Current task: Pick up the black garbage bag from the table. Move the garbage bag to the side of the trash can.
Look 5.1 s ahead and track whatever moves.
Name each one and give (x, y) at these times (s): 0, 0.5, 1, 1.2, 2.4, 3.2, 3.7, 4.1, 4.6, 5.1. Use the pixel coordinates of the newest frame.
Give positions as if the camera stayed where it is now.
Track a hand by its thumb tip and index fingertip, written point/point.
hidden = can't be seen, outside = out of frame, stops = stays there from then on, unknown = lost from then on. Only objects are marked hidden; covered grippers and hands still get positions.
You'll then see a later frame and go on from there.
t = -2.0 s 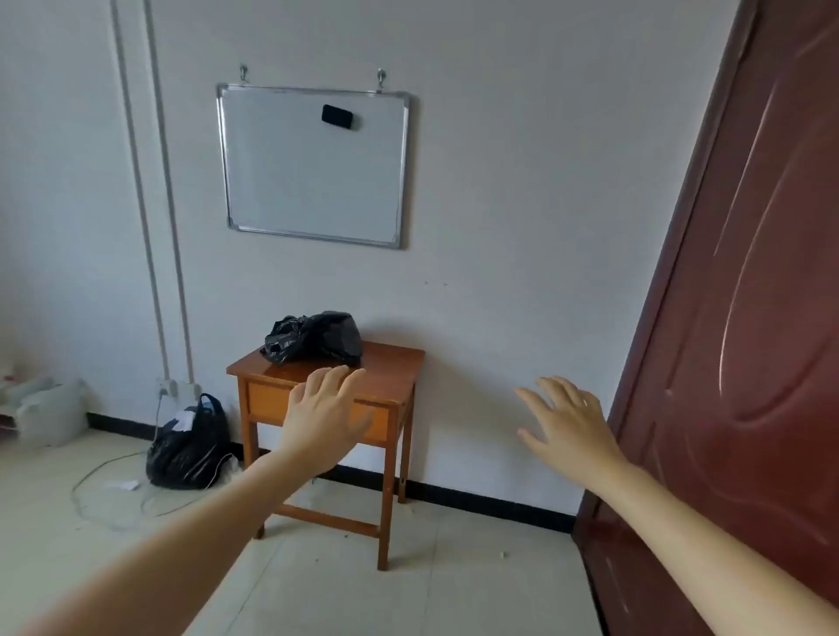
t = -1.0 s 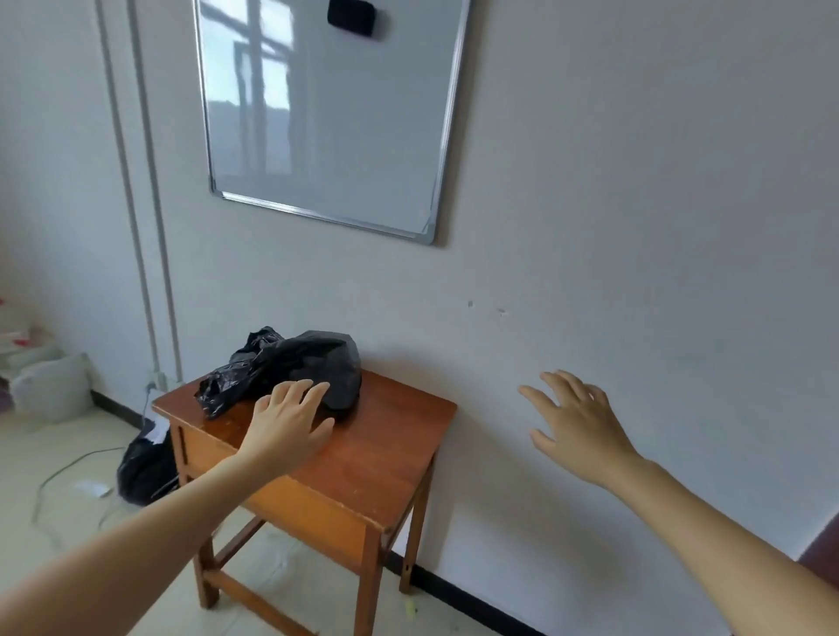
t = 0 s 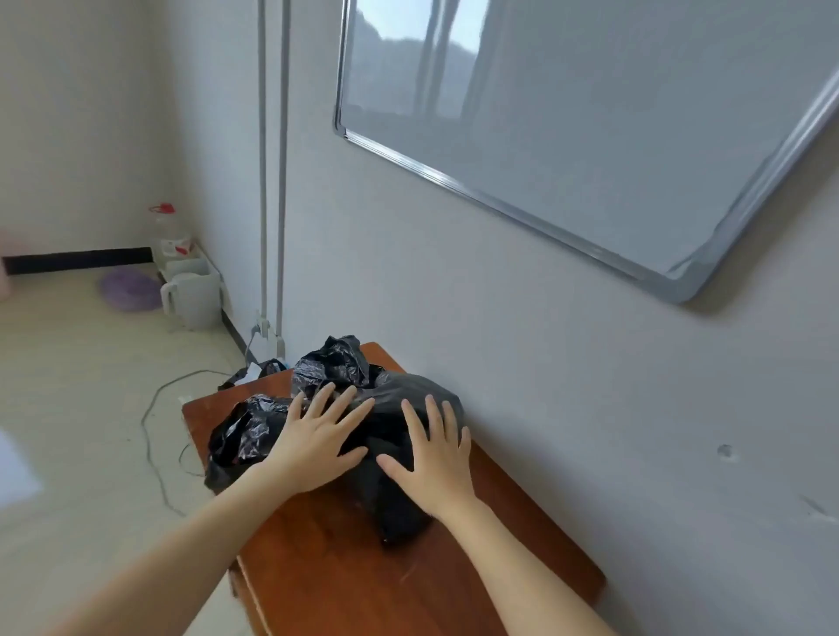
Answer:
black garbage bag: (347, 426) (336, 460) (232, 584) outside outside outside outside outside outside outside
left hand: (369, 446)/(372, 391) (308, 606)/(324, 532) outside outside outside outside outside outside outside outside
right hand: (383, 453)/(403, 397) (394, 543)/(381, 496) (351, 512)/(331, 518) (264, 543)/(234, 556) outside outside outside outside outside outside

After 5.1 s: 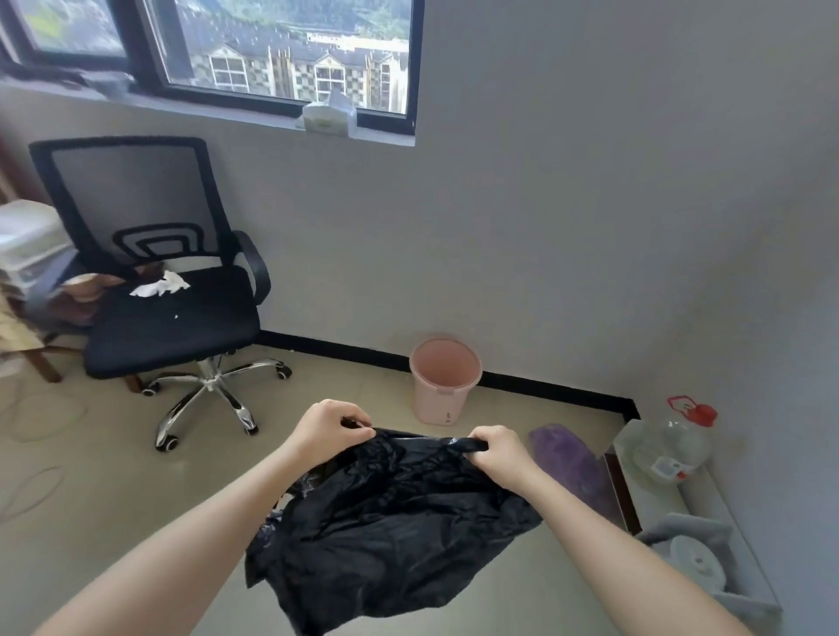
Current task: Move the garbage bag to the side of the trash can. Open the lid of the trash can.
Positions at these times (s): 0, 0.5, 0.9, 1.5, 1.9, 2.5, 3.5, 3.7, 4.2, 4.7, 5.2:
black garbage bag: (387, 525) (439, 358) (488, 309) (456, 317) (434, 392) (432, 421) (433, 402) stops
pink ring lid of the trash can: (446, 363) (446, 363) (446, 363) (446, 363) (446, 363) (446, 363) (446, 363) (442, 369) (443, 327) (448, 312) (446, 308)
left hand: (371, 430)/(371, 428) (397, 348)/(399, 339) (471, 339)/(467, 305) (415, 346)/(418, 349) (403, 412)/(407, 405) (420, 412)/(414, 413) (419, 403)/(419, 383) stops
right hand: (465, 450)/(465, 456) (520, 387)/(512, 388) (512, 336)/(503, 334) (498, 353)/(490, 341) (473, 406)/(469, 404) (470, 408)/(471, 402) (444, 395)/(440, 386) (444, 390)/(439, 382) (454, 321)/(452, 317) (457, 315)/(459, 291) (454, 337)/(453, 322)

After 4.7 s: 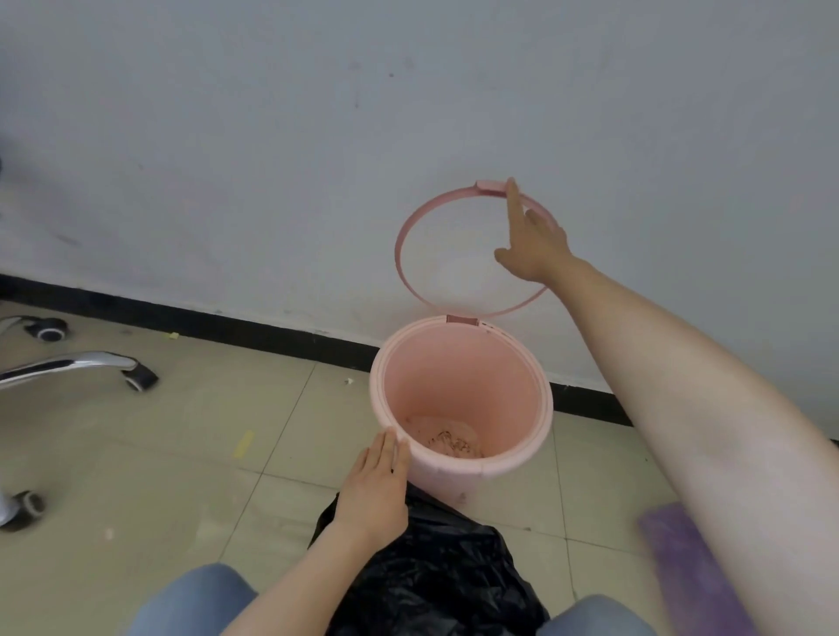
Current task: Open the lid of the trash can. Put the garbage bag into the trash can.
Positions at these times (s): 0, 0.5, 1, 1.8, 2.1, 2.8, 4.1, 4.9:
black garbage bag: (433, 577) (433, 577) (433, 577) (551, 635) (561, 554) (487, 502) (453, 417) (450, 434)
left hand: (395, 486)/(401, 426) (403, 487)/(401, 426) (439, 597)/(429, 528) (548, 544)/(547, 480) (495, 413)/(500, 380) (428, 458)/(413, 394) (440, 414)/(426, 413) (421, 371)/(388, 369)
right hand: (504, 251)/(514, 180) (498, 313)/(495, 272) (491, 632)/(489, 541) (597, 519)/(576, 503) (596, 408)/(598, 364) (510, 440)/(509, 414) (461, 445)/(458, 428) (469, 411)/(466, 421)

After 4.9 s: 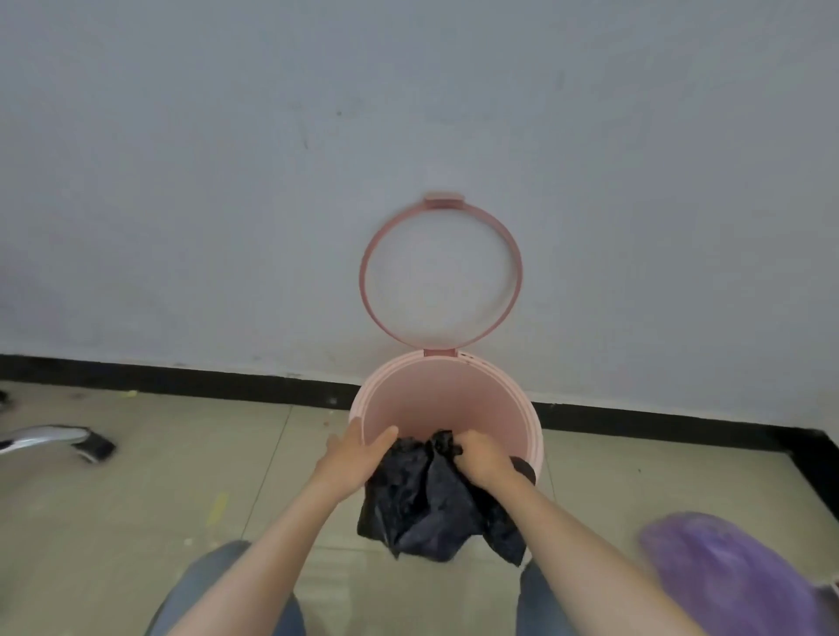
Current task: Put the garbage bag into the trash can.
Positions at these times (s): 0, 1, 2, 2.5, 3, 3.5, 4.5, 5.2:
black garbage bag: (439, 498) (434, 480) (442, 425) (444, 430) (442, 418) (448, 415) (454, 443) (453, 446)
left hand: (402, 424)/(367, 419) (358, 471)/(372, 436) (428, 485)/(436, 437) (379, 471)/(380, 459) (413, 455)/(405, 443) (423, 470)/(406, 462) (475, 518)/(474, 466) (448, 494)/(448, 438)
right hand: (457, 454)/(455, 464) (457, 455)/(464, 426) (516, 441)/(508, 408) (502, 468)/(494, 460) (478, 434)/(477, 422) (491, 473)/(492, 460) (530, 482)/(534, 488) (538, 443)/(545, 420)

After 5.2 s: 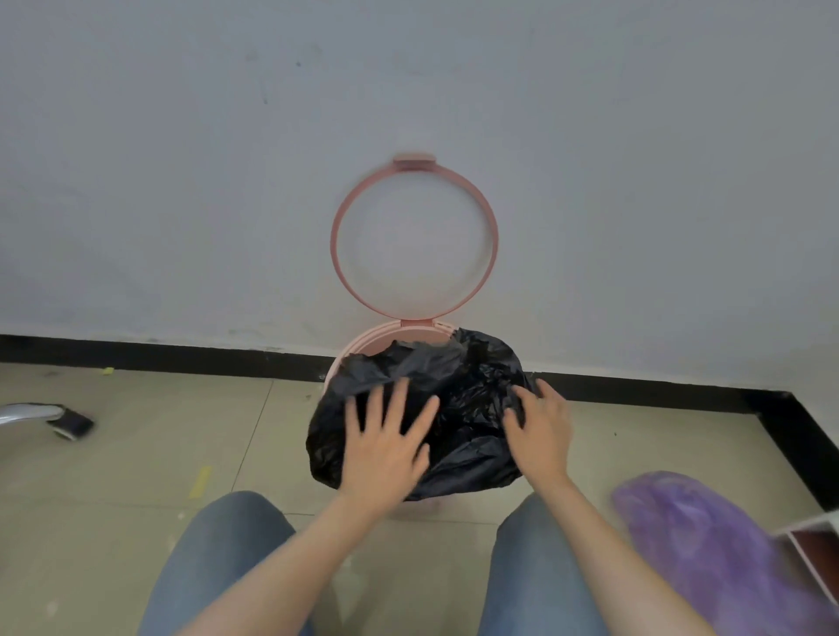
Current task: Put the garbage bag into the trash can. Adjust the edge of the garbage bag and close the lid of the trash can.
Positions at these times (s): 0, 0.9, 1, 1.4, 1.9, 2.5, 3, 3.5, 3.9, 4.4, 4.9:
black garbage bag: (426, 413) (410, 412) (420, 411) (415, 417) (416, 419) (400, 489) (393, 502) (384, 479) (384, 471) (383, 474) (388, 479)
pink trash can: (416, 417) (416, 417) (416, 417) (416, 417) (416, 417) (399, 464) (393, 478) stops
left hand: (422, 459)/(422, 406) (357, 438)/(313, 392) (348, 428)/(295, 401) (320, 424)/(296, 414) (306, 410)/(297, 415) (321, 435)/(298, 424) (304, 442)/(315, 437) (310, 393)/(316, 380) (317, 366)/(324, 366) (329, 398)/(325, 399) (312, 374)/(314, 377)
right hand: (511, 408)/(520, 386) (452, 488)/(433, 477) (448, 481)/(447, 490) (447, 488)/(441, 471) (456, 445)/(456, 444) (472, 446)/(473, 394) (469, 410)/(465, 417) (473, 382)/(462, 374) (453, 388)/(462, 396) (440, 386)/(439, 364) (451, 366)/(451, 369)

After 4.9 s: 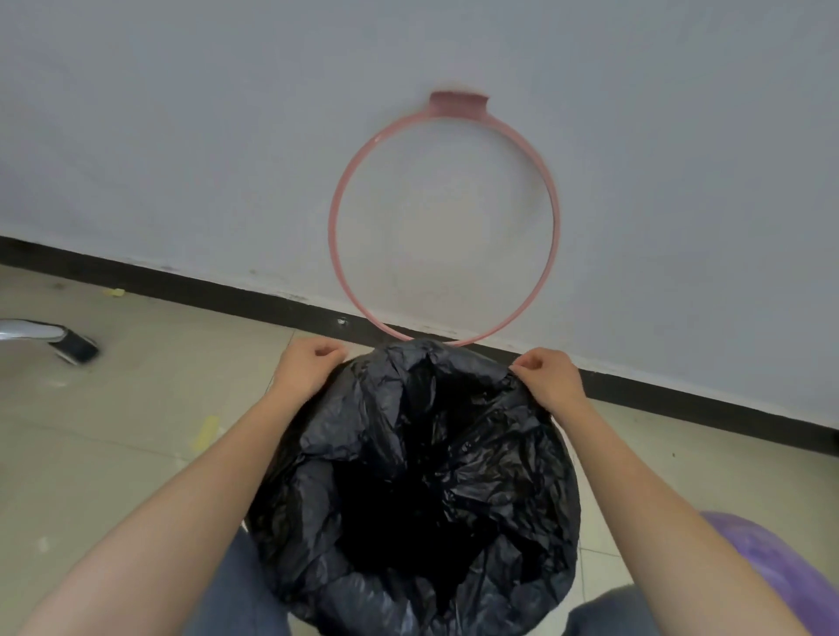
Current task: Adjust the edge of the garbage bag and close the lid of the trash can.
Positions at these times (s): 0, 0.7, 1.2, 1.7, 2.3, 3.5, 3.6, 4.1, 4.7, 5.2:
black garbage bag: (419, 492) (423, 493) (415, 494) (421, 505) (431, 518) (442, 523) (440, 523) (443, 521) (445, 517) (443, 530)
pink ring lid of the trash can: (444, 228) (444, 228) (444, 228) (444, 228) (444, 228) (444, 228) (445, 243) (463, 292) (387, 474) (422, 478)
left hand: (342, 348)/(344, 351) (352, 396)/(338, 359) (360, 477)/(380, 437) (384, 409)/(362, 358) (347, 422)/(330, 391) (333, 441)/(318, 403) (333, 442)/(319, 402) (340, 442)/(322, 404) (295, 405)/(330, 407) (313, 409)/(318, 397)
right hand: (514, 364)/(512, 367) (454, 558)/(444, 510) (452, 582)/(463, 543) (468, 405)/(487, 356) (369, 489)/(374, 459) (495, 329)/(489, 335) (525, 275)/(536, 251) (556, 290)/(563, 253) outside/(402, 575) outside/(435, 600)

